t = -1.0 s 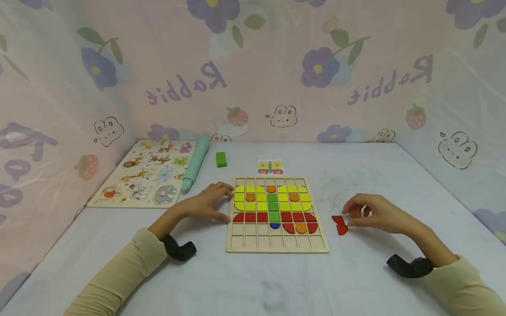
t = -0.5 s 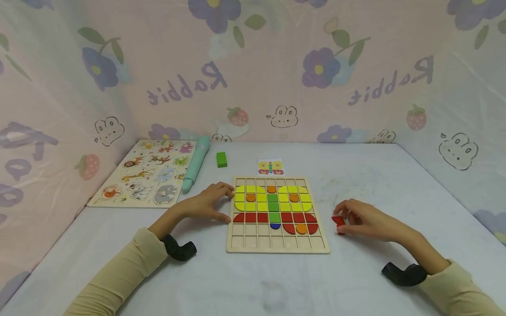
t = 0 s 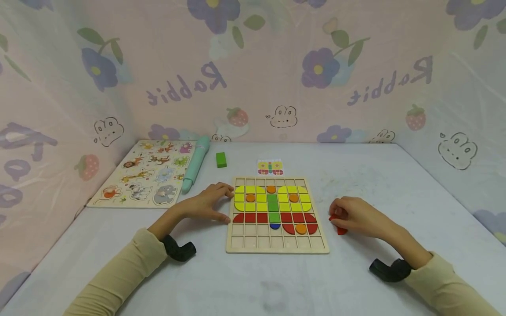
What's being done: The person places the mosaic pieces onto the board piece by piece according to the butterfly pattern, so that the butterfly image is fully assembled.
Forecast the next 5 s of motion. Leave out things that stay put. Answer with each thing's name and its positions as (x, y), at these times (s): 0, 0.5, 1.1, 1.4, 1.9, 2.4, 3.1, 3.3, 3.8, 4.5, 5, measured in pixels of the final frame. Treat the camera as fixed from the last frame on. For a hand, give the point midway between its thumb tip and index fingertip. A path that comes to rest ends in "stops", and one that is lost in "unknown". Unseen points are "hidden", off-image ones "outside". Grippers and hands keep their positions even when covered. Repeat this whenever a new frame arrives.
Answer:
red quarter-circle mosaic piece: (335, 219) (297, 213) (266, 227) stops
orange round mosaic piece: hidden (356, 213) (356, 213) (356, 213) (356, 213) (356, 213) (356, 213) (356, 213) (356, 213) (350, 211) (300, 206)
right hand: (335, 221) (295, 219) (264, 231) (261, 231) (265, 230) (268, 224) (346, 210) (352, 211) (356, 216) (353, 213) (301, 210)

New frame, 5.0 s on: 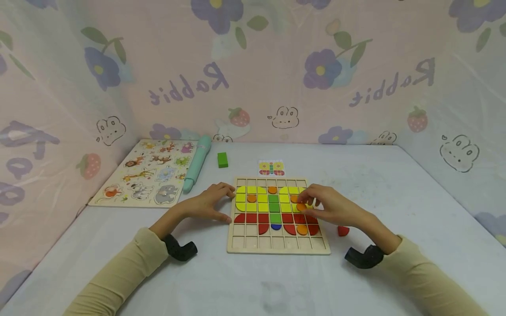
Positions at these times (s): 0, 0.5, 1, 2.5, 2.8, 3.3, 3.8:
orange round mosaic piece: (301, 207) (255, 218) (251, 222) (251, 229) stops
right hand: (302, 211) (256, 221) (251, 225) (296, 211) (330, 221) (343, 232) (337, 230)

